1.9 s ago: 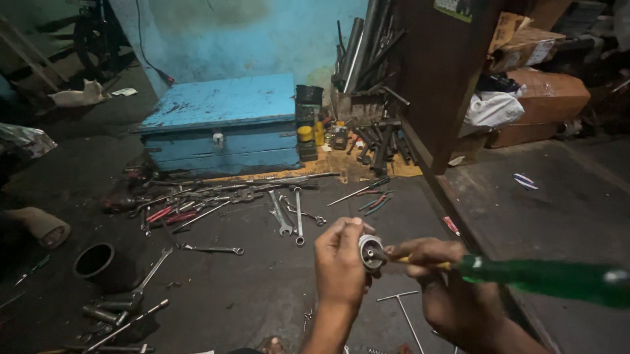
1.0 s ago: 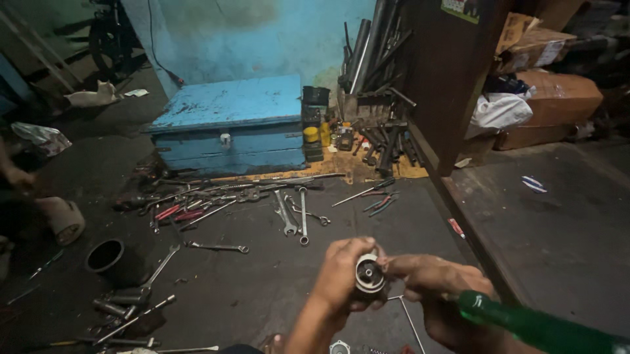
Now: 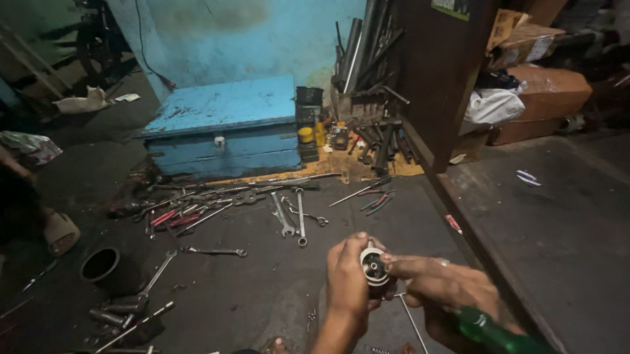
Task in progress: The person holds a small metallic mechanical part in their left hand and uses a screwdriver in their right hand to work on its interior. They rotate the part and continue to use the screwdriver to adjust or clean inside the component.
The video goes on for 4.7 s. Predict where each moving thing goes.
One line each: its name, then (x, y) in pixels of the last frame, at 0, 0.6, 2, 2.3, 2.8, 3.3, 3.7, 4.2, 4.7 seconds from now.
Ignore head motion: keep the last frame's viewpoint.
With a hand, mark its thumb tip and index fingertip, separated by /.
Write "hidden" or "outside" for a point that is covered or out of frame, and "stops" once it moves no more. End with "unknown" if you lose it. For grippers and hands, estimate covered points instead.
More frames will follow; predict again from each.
small cylindrical metal part: (374, 267) (370, 258) (371, 269) (361, 258) (362, 256) (361, 257) (368, 299) (380, 249) (369, 241)
green-handled screwdriver with yellow shaft: (474, 324) (473, 305) (469, 306) (444, 310) (472, 305) (436, 324) (457, 336) (495, 304) (446, 303)
left hand: (357, 241)/(376, 253) (346, 236)/(369, 242) (350, 242)/(369, 250) (337, 235)/(358, 241) (342, 231)/(358, 238) (343, 226)/(363, 242) (375, 264)/(378, 291) (350, 234)/(378, 226) (343, 227)/(350, 203)
right hand: (409, 287)/(412, 281) (411, 276)/(414, 274) (410, 285)/(414, 283) (392, 284)/(403, 279) (412, 278)/(400, 279) (399, 290)/(393, 284) (409, 315)/(406, 309) (441, 275)/(432, 272) (406, 268)/(401, 260)

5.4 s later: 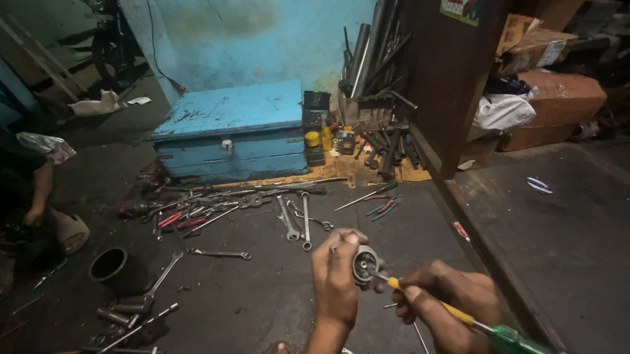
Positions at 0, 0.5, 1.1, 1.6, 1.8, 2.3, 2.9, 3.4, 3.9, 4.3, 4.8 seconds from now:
small cylindrical metal part: (365, 265) (367, 269) (371, 264) (373, 269) (371, 270) (366, 274) (359, 266) (366, 267) (365, 267) (369, 279) (369, 270)
green-handled screwdriver with yellow shaft: (471, 322) (416, 329) (494, 295) (487, 304) (489, 302) (464, 329) (462, 322) (503, 304) (475, 325) (456, 329) (488, 323)
left hand: (350, 237)/(368, 243) (355, 244)/(362, 247) (357, 237)/(370, 247) (362, 242)/(375, 250) (361, 243)/(375, 251) (362, 247)/(370, 257) (360, 250)/(366, 250) (357, 247)/(369, 240) (357, 245)/(366, 243) (365, 249)/(375, 261) (359, 242)/(370, 248)
right hand: (416, 291)/(406, 295) (395, 308)/(394, 294) (427, 270)/(419, 277) (419, 284)/(412, 292) (424, 281)/(417, 290) (405, 299)/(403, 301) (408, 296)/(405, 301) (438, 276)/(424, 278) (410, 301)/(403, 302) (403, 312)/(406, 311) (429, 300)/(418, 295)

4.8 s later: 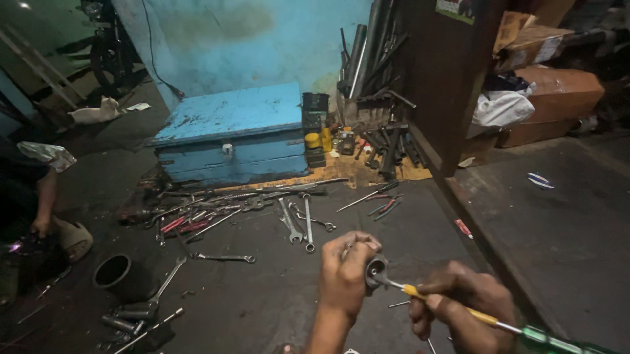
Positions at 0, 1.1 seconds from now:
green-handled screwdriver with yellow shaft: (497, 324) (454, 309)

